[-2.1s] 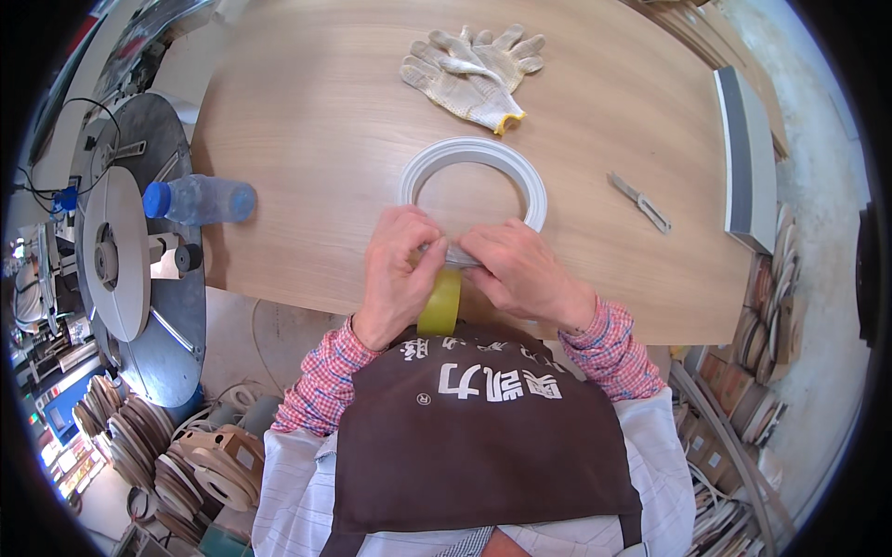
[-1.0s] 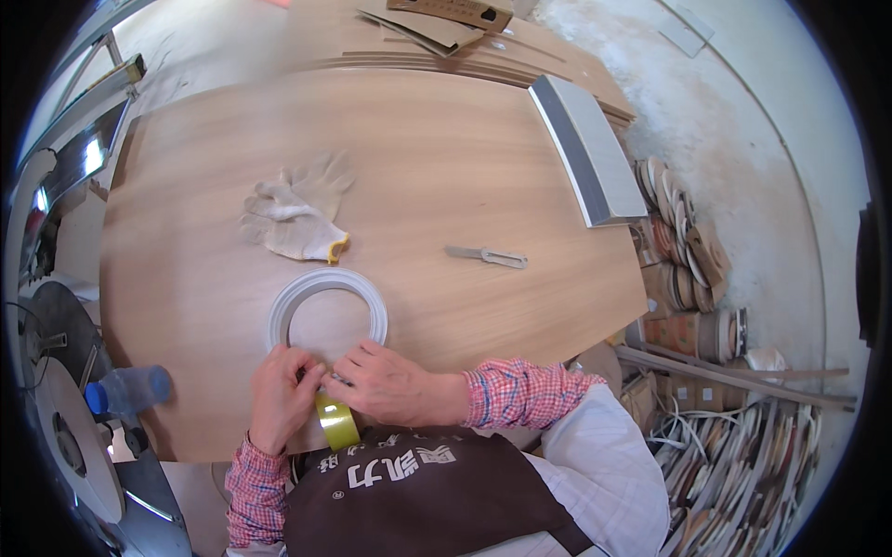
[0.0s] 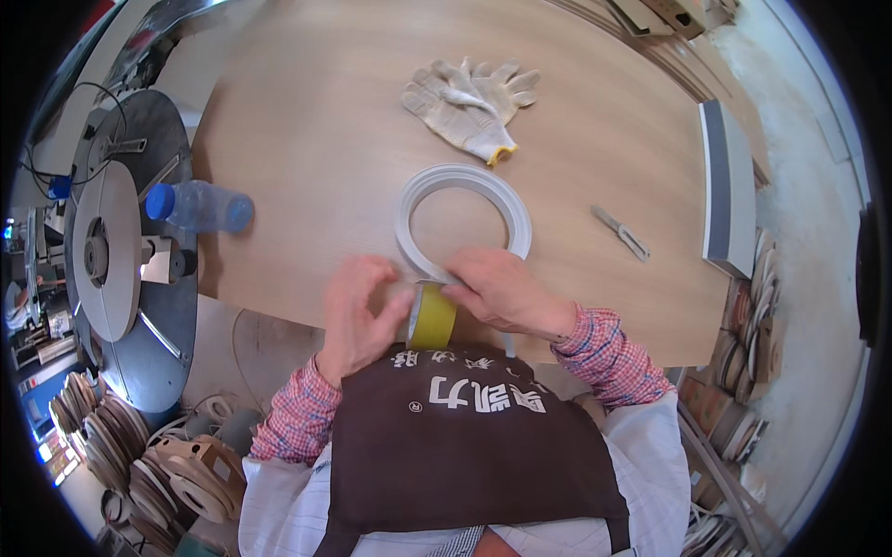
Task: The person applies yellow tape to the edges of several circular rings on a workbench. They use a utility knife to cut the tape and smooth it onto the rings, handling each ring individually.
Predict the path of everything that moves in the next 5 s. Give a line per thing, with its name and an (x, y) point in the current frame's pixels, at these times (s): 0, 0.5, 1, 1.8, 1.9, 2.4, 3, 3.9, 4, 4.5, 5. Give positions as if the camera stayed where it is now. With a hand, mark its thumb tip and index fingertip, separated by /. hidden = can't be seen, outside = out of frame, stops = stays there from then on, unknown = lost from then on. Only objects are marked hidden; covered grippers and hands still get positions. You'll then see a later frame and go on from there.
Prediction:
small white coil of edge banding: (463, 226) (460, 229) (455, 238) (448, 236) (450, 236) (448, 236) (440, 235) (445, 235) stops
yellow tape roll: (432, 316) (434, 310) (430, 322) (418, 324) (416, 324) (416, 326) (421, 327) (419, 326) (420, 324) (421, 325) (428, 317)
left hand: (407, 295)/(397, 278) (434, 315)/(431, 308) (430, 298)/(413, 256) (420, 286)/(424, 266) (418, 287)/(423, 267) (415, 292)/(416, 265) (422, 293)/(415, 264) (417, 283)/(419, 261) (417, 282)/(420, 260) (424, 279)/(423, 257) (430, 281)/(426, 251)
right hand: (446, 293)/(454, 277) (452, 284)/(461, 267) (448, 296)/(454, 277) (457, 300)/(428, 276) (461, 303)/(428, 277) (459, 302)/(432, 282) (447, 293)/(432, 280) (457, 317)/(420, 281) (457, 314)/(426, 278) (443, 303)/(441, 283) (442, 288)/(437, 270)

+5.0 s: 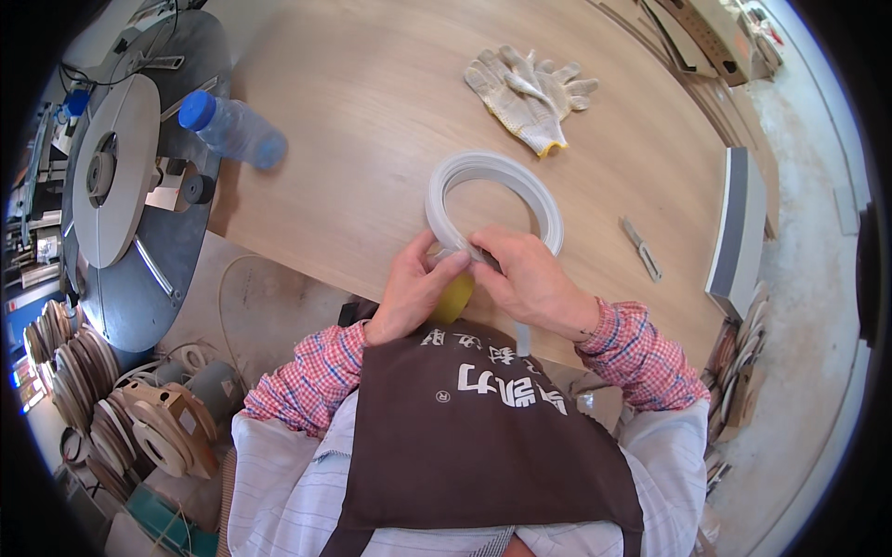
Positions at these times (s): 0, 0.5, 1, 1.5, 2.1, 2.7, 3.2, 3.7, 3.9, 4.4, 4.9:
small white coil of edge banding: (493, 213) (492, 209) (509, 209) (489, 198) (494, 205) (505, 195) (520, 185) (518, 201) (502, 204) (481, 204) (505, 194)
yellow tape roll: (453, 292) (473, 272) (494, 211) (471, 192) (468, 204) (475, 237) (458, 264) (492, 192) (489, 202) (476, 213) (411, 298)
left hand: (463, 256)/(461, 227) (470, 284)/(466, 232) (489, 252)/(486, 217) (424, 226)/(424, 201) (480, 189)/(459, 143) (478, 220)/(460, 188) (452, 282)/(447, 231) (451, 228)/(466, 191) (414, 210)/(415, 177) (484, 208)/(476, 170) (415, 281)/(411, 248)
right hand: (476, 266)/(473, 247) (503, 257)/(493, 239) (518, 239)/(512, 227) (479, 262)/(479, 249) (466, 268)/(475, 255) (477, 255)/(487, 242) (498, 236)/(507, 222) (497, 254)/(505, 236) (485, 265)/(493, 250) (454, 265)/(460, 254) (468, 246)/(475, 226)

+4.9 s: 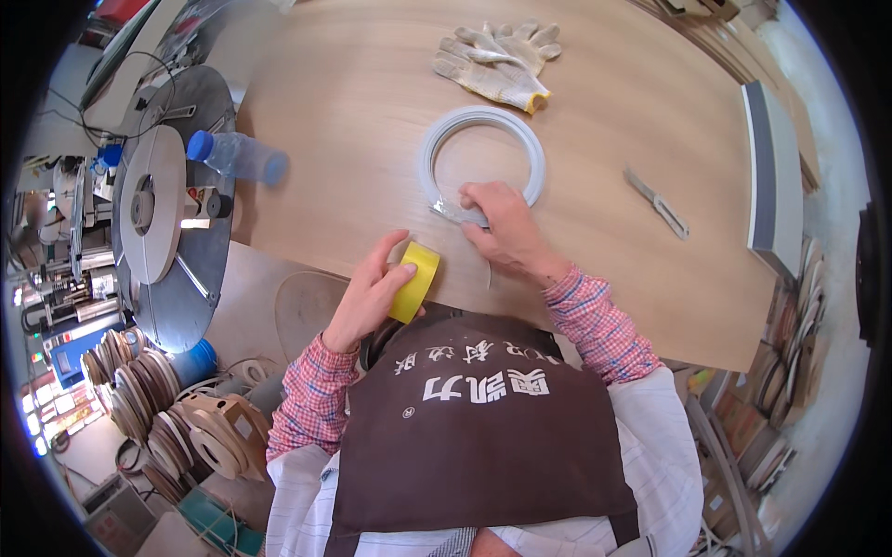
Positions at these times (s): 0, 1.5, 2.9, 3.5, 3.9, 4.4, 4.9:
yellow tape roll: (411, 281) (436, 265) (417, 276) (418, 277) (414, 284) (413, 287) (366, 344)
metal utility knife: (656, 202) (659, 185) (477, 249) (453, 240) (528, 228) (601, 208) (601, 208)
left hand: (408, 263)/(409, 235) (441, 227)/(438, 221) (423, 241)/(435, 238) (426, 244)/(434, 239) (418, 258)/(429, 242) (415, 265)/(424, 245) (355, 329)/(360, 296)
right hand: (464, 226)/(466, 205) (661, 199)/(664, 190) (502, 269)/(507, 259) (470, 262)/(472, 250) (544, 248)/(543, 236) (464, 219)/(473, 197) (484, 203)/(484, 187)

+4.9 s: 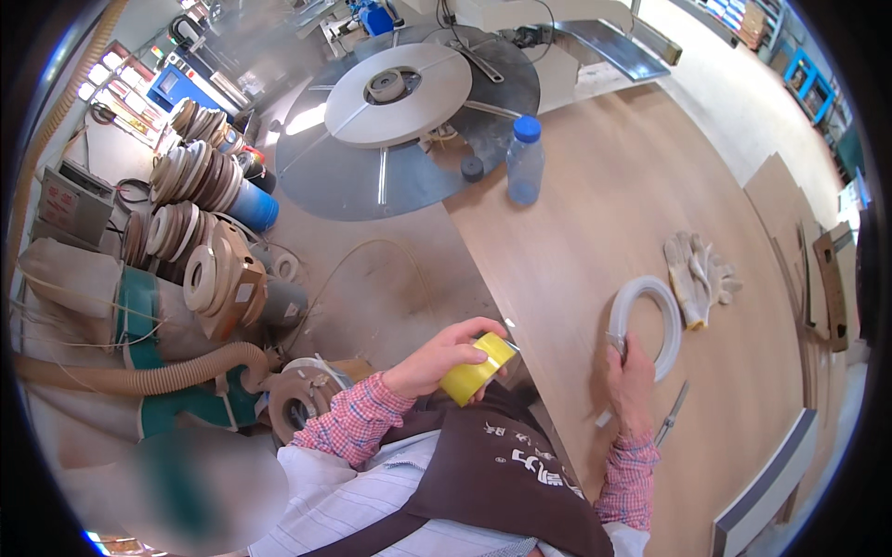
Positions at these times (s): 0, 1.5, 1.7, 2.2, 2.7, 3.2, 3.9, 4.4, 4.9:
small white coil of edge banding: (645, 330) (408, 100) (405, 101) (393, 71) (309, 21) (357, 104) (607, 338) (602, 364) (583, 373)
yellow tape roll: (477, 368) (325, 182) (333, 179) (333, 140) (275, 140) (209, 244) (386, 328) (454, 395) (483, 421)
large white roll of edge banding: (397, 93) (407, 112) (404, 114) (389, 93) (311, 68) (308, 223) (605, 348) stops
left hand: (488, 353)/(505, 334) (312, 172)/(320, 166) (322, 166)/(328, 162) (317, 127)/(325, 123) (246, 136)/(260, 121) (200, 224)/(212, 197) (356, 321)/(365, 273) (457, 399)/(473, 359) (483, 430)/(511, 397)
right hand: (613, 353)/(621, 344) (377, 135)/(412, 132) (373, 138)/(413, 137) (354, 96)/(384, 109) (266, 34)/(315, 56) (289, 116)/(341, 211) (550, 370)/(578, 367) (550, 401)/(570, 389) (538, 413)/(556, 394)

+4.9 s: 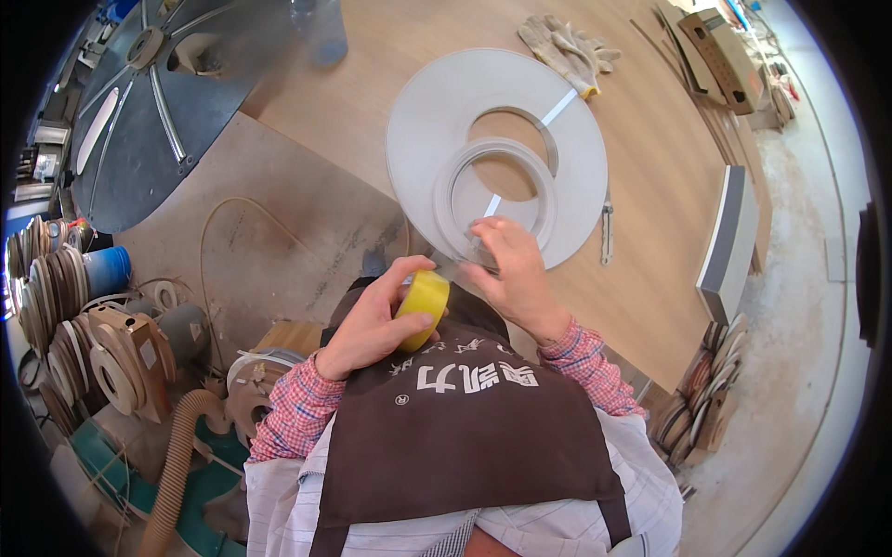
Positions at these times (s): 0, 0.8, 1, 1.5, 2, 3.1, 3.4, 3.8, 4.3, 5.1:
yellow tape roll: (422, 309) (443, 336) (441, 320) (449, 326) (439, 329) (363, 275) (351, 262) (346, 262) (367, 279) (476, 316)
left hand: (429, 319)/(433, 265) (455, 354)/(438, 285) (452, 351)/(427, 279) (455, 369)/(432, 283) (449, 363)/(410, 273) (405, 306)/(369, 271) (401, 294)/(362, 262) (393, 294)/(354, 267) (417, 302)/(377, 289) (494, 333)/(491, 323)
right hand: (471, 266)/(477, 236) (564, 160)/(567, 158) (519, 196)/(514, 196) (479, 293)/(453, 283) (457, 336)/(454, 298) (394, 291)/(378, 239) (379, 279)/(368, 235) (371, 281)/(365, 237) (400, 302)/(389, 254) (508, 333)/(482, 294)

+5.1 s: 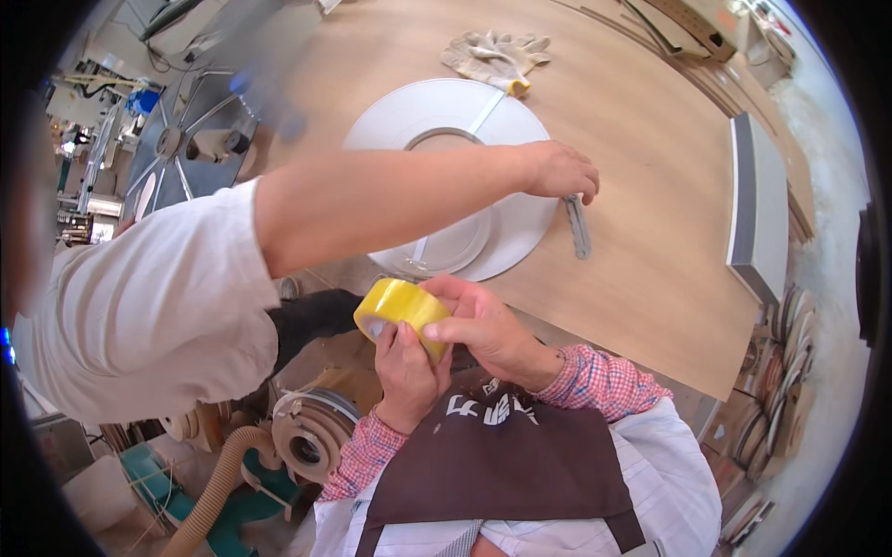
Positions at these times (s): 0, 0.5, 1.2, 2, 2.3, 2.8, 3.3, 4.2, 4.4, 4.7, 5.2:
yellow tape roll: (401, 317) (404, 326) (368, 360) (363, 363) (375, 363) (371, 367) (380, 375) (363, 366) (363, 366) (374, 344) (406, 320)
left hand: (447, 342)/(403, 319) (445, 353)/(408, 331) (416, 375)/(375, 360) (410, 385)/(352, 356) (409, 391)/(354, 339) (412, 396)/(368, 343) (396, 400)/(384, 353) (388, 382)/(371, 326) (383, 385)/(365, 326) (384, 363)/(374, 308) (408, 324)/(392, 284)
right hand: (427, 330)/(408, 297) (425, 347)/(411, 308) (392, 378)/(377, 337) (395, 382)/(378, 339) (411, 363)/(399, 343) (406, 367)/(400, 364) (415, 360)/(402, 345) (384, 358)/(382, 357) (399, 333)/(405, 333) (421, 255)/(428, 253) (443, 184)/(447, 183)

